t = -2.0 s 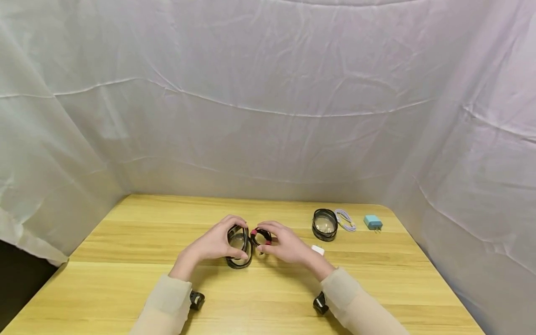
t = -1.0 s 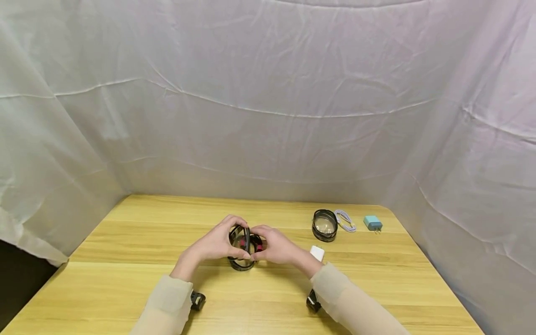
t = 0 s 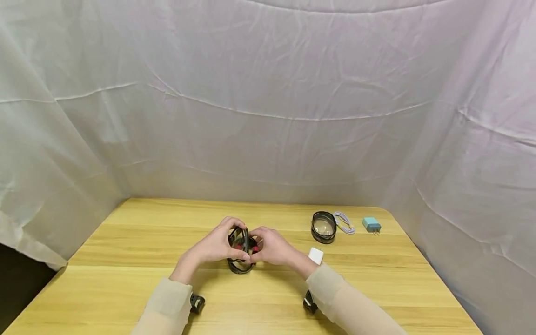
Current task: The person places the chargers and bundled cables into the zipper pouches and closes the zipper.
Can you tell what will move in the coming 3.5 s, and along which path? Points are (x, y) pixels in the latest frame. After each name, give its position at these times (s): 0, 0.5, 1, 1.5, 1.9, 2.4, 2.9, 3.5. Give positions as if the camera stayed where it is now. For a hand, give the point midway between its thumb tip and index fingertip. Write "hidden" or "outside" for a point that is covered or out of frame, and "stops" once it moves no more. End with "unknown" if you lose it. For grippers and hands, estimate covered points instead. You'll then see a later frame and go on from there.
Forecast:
right hand: (247, 249) (247, 254) (248, 246) (244, 253) (244, 255) (253, 243) (273, 234) (301, 237)

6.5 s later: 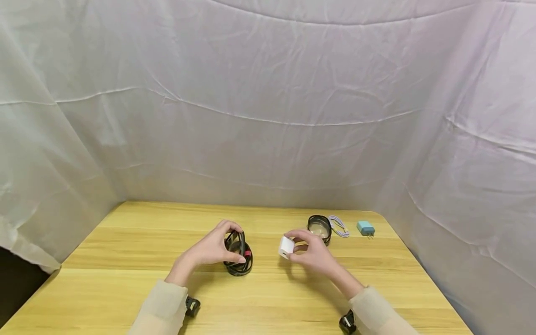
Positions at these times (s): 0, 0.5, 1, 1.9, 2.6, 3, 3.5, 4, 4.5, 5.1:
white charger: (286, 247) (271, 246) (259, 249) (248, 248) (239, 248) stops
left hand: (245, 245) (245, 246) (245, 246) (245, 246) (245, 246) (245, 246) (253, 247) (253, 250) (252, 250) (247, 256)
right hand: (288, 246) (273, 246) (260, 249) (247, 249) (245, 251) (248, 249) (259, 248) (253, 247) stops

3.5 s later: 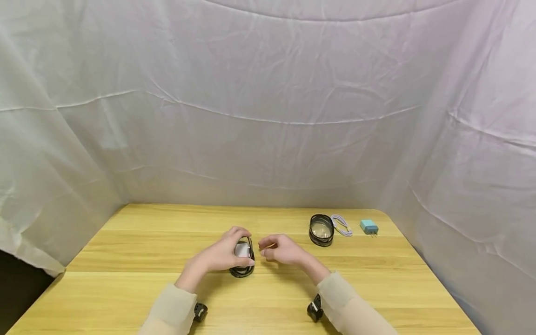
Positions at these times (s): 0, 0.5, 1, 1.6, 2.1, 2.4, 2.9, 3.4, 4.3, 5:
black oval zipper pouch with clear lid: (243, 256) (244, 259) (244, 257) (244, 257) (246, 256) (247, 257) (249, 254) (251, 254) (254, 261) (254, 261)
white charger: (243, 250) (243, 250) (244, 252) (243, 251) (246, 253) (247, 253) (249, 251) (254, 252) (255, 259) (255, 259)
left hand: (255, 248) (255, 251) (253, 250) (249, 257) (251, 259) (252, 259) (250, 257) (246, 258) (249, 264) (250, 264)

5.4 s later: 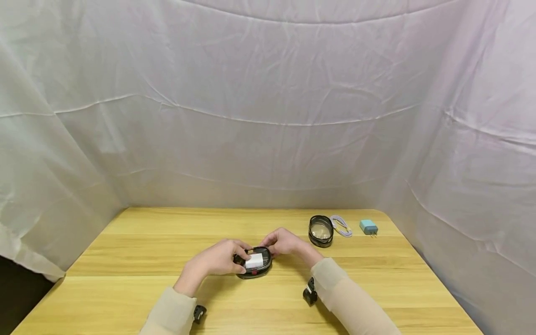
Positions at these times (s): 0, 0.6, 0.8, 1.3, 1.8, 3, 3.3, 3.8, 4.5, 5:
left hand: (249, 266) (251, 265) (250, 265) (250, 266) (251, 266) (254, 263) (263, 255) stops
right hand: (265, 252) (268, 252) (268, 252) (270, 253) (271, 254) (275, 258) stops

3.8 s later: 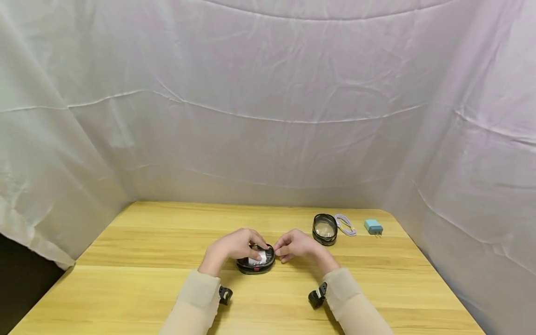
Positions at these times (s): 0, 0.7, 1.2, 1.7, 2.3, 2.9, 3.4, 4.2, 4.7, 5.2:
black oval zipper pouch with clear lid: (255, 260) (256, 260) (256, 261) (257, 262) (258, 262) (258, 263) (259, 265) (258, 265) (259, 266) (262, 269)
coiled black cable with red ties: (256, 268) (256, 268) (258, 268) (263, 269) (263, 269) (263, 269) (265, 268) (265, 268) (266, 268) (271, 270)

